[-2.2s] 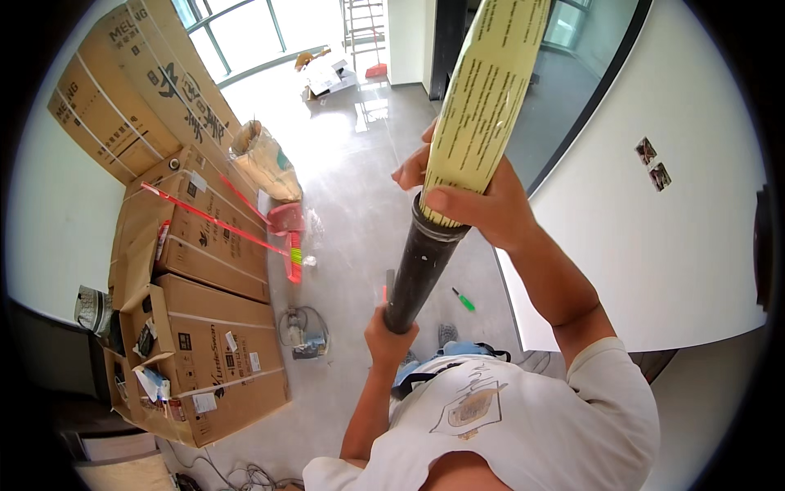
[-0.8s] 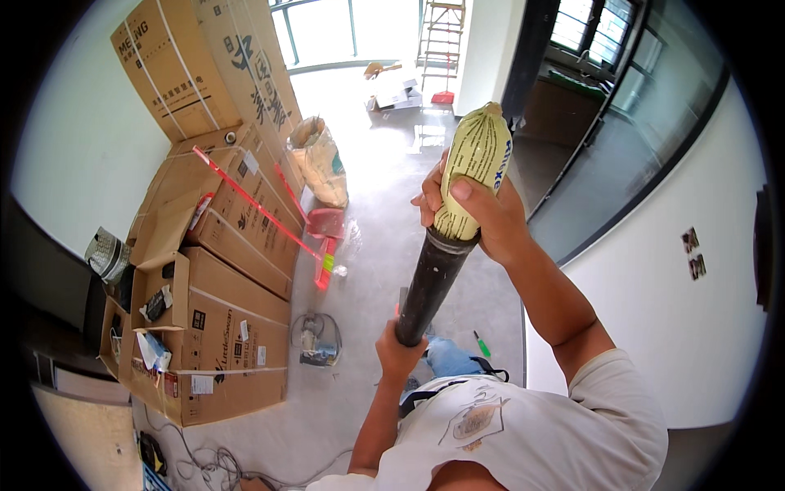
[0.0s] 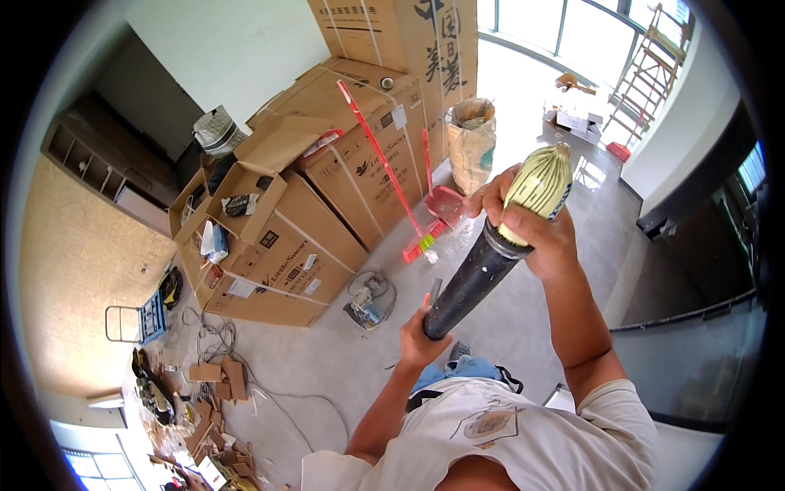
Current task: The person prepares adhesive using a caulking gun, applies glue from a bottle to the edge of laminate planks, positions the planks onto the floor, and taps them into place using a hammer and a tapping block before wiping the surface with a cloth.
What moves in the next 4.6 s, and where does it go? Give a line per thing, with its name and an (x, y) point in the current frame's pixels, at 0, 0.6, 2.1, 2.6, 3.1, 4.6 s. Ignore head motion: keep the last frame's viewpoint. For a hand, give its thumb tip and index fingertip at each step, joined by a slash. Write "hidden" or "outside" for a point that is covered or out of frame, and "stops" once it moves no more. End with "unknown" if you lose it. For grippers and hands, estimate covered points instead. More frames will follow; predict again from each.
black caulking gun: (469, 285) (422, 229) (377, 208) (386, 198) (395, 204) (392, 207)
yellow adhesive sausage pack: (536, 190) (406, 86) (357, 186) (372, 163) (386, 152) (363, 155)
black gun cap with white nozzle: (386, 83) (386, 83) (386, 83) (389, 90) (350, 75) (337, 96)
left hand: (450, 327)/(434, 314) (426, 264)/(410, 254) (396, 208)/(376, 212) (403, 207)/(384, 210) (407, 232)/(389, 233) (423, 239)/(405, 244)
right hand: (508, 216)/(504, 193) (414, 104)/(388, 96) (375, 89)/(390, 89) (387, 78)/(385, 83) (350, 60)/(341, 67) (343, 78)/(324, 93)

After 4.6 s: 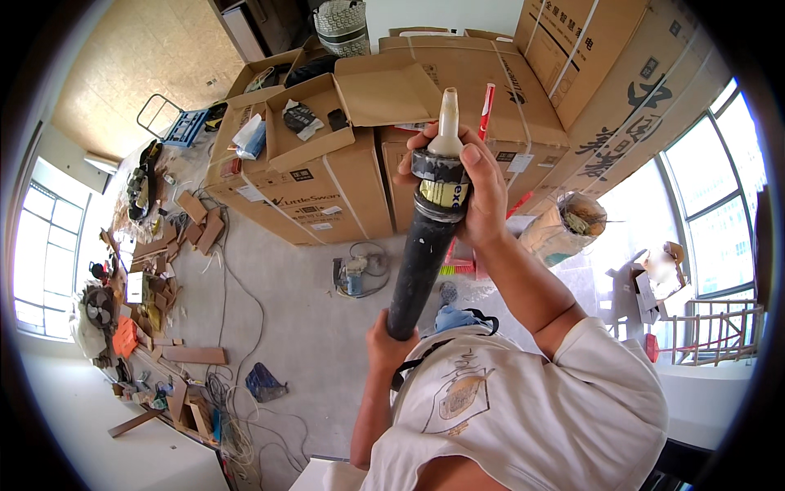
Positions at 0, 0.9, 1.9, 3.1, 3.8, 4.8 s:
black caulking gun: (418, 270) (404, 260) (284, 341) (178, 382) (157, 444) outside
black gun cap with white nozzle: (442, 157) (422, 170) (225, 278) (128, 352) (124, 434) outside
left hand: (413, 327)/(396, 314) (401, 325)/(384, 313) (343, 399)/(337, 390) (229, 392)/(224, 390) (193, 447)/(190, 449) outside
right hand: (473, 142)/(433, 130) (451, 160)/(415, 132) (231, 275)/(187, 254) (123, 345)/(122, 361) (119, 436)/(124, 435) (190, 463)/(189, 460)

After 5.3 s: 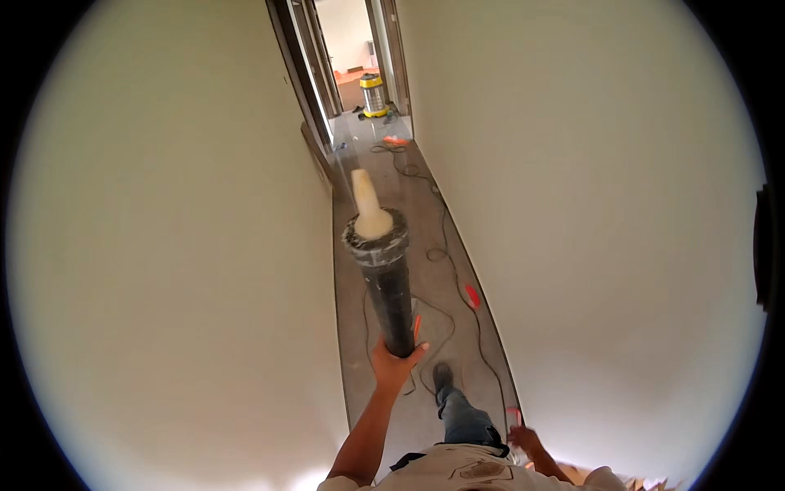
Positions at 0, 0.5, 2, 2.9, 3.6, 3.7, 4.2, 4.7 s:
black caulking gun: (391, 301) (360, 167) (396, 136) (384, 117) (375, 99) (373, 97) (358, 93) (347, 95)
black gun cap with white nozzle: (374, 230) (330, 120) (391, 132) (383, 117) (370, 100) (368, 98) (350, 95) (339, 99)
left hand: (424, 348)/(405, 339) (396, 190)/(382, 192) (329, 109)/(329, 112) (336, 39)/(335, 37) (337, 69)/(338, 70) (334, 70)/(334, 71) (325, 70)/(324, 71) (309, 81)/(308, 83)
right hand: (511, 427)/(509, 432) (387, 219)/(392, 189) (394, 139)/(399, 142) (391, 117)/(395, 118) (376, 98)/(379, 100) (375, 96)/(377, 97) (362, 91)/(365, 92) (351, 92)/(354, 93)

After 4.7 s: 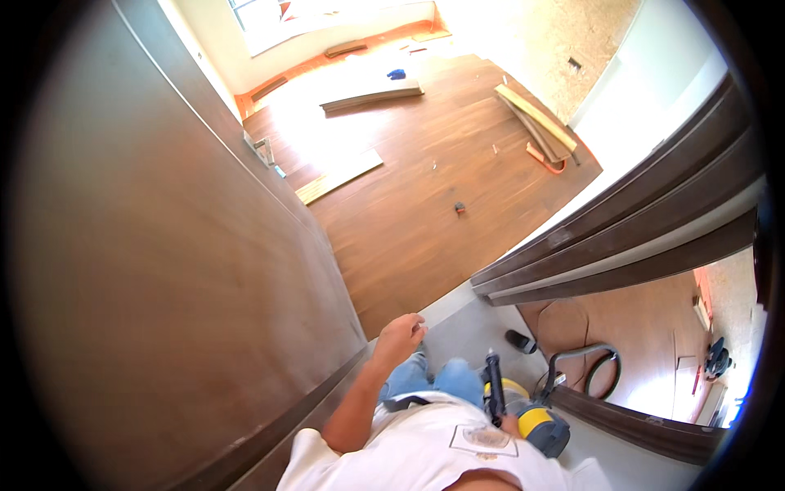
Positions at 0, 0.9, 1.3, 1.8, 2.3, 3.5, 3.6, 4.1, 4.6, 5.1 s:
black caulking gun: (495, 389) (485, 273) (487, 217) (497, 180) (495, 118) (426, 17) (427, 16) (427, 8) (414, 23) (403, 44)
black gun cap with white nozzle: (492, 357) (474, 246) (478, 188) (487, 158) (485, 105) (393, 17) (394, 16) (401, 10) (392, 29) (386, 52)
left hand: (424, 332)/(420, 324) (382, 314)/(388, 324) (358, 195)/(358, 199) (379, 239)/(379, 246) (378, 80)/(379, 84) (422, 21)/(425, 25) (419, 21)/(422, 25) (418, 9)/(424, 14) (401, 31)/(404, 32) (393, 51)/(395, 53)
right hand: (492, 416)/(496, 418) (486, 291)/(489, 299) (489, 235)/(490, 242) (495, 190)/(498, 198) (499, 127)/(500, 132) (446, 8)/(442, 7) (452, 7)/(448, 6) outside/(445, 4) (433, 11)/(433, 15) (419, 34)/(421, 38)

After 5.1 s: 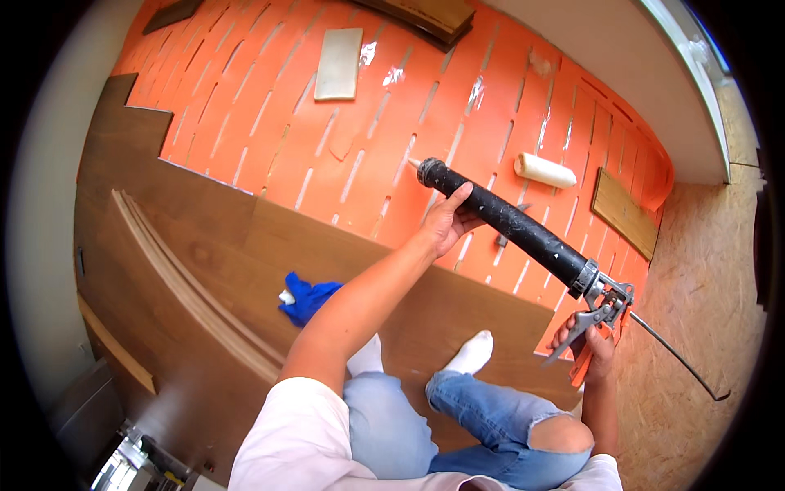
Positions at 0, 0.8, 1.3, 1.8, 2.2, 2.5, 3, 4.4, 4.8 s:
black caulking gun: (521, 231) (512, 219) (511, 220) (510, 227) (506, 242) (502, 251) (500, 266) (566, 268) (562, 272)
black gun cap with white nozzle: (428, 171) (426, 159) (427, 160) (429, 165) (421, 183) (416, 199) (411, 213) (512, 195) (507, 199)
left hand: (467, 188)/(474, 193) (465, 173)/(475, 179) (466, 173)/(476, 179) (466, 181)/(475, 186) (460, 200)/(471, 206) (455, 216)/(467, 221) (448, 231)/(459, 235) (538, 219)/(543, 230) (534, 223)/(540, 232)
right hand: (594, 322)/(575, 328) (576, 315)/(559, 318) (573, 319)/(553, 312) (571, 328)/(560, 323) (579, 339)/(569, 335) (584, 342)/(568, 335) (585, 352)/(573, 341) (595, 369)/(585, 354) (596, 370)/(583, 365)

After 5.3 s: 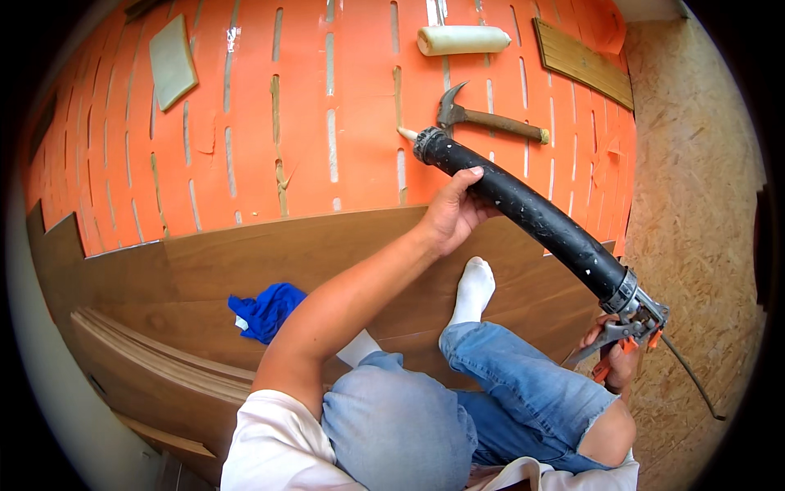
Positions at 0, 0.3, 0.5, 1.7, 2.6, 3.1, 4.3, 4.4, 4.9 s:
black caulking gun: (540, 218) (538, 228) (537, 235) (544, 141) outside outside stops
black gun cap with white nozzle: (427, 144) (426, 160) (424, 165) (355, 62) outside outside outside stops
left hand: (479, 170)/(496, 173) (479, 185)/(498, 188) (478, 198)/(498, 200) (446, 90)/(470, 98) (294, 331)/(259, 310) (280, 326)/(254, 309) (258, 320)/(239, 314) (249, 336)/(232, 333) (229, 379)/(230, 382)
right hand: (616, 347)/(604, 321) (620, 347)/(607, 322) (624, 348)/(612, 329) (625, 279)/(617, 243) (577, 68)/(578, 66) (563, 20)/(560, 25) (511, 96)/(502, 79) (507, 102)/(497, 85) (447, 150)/(436, 138)

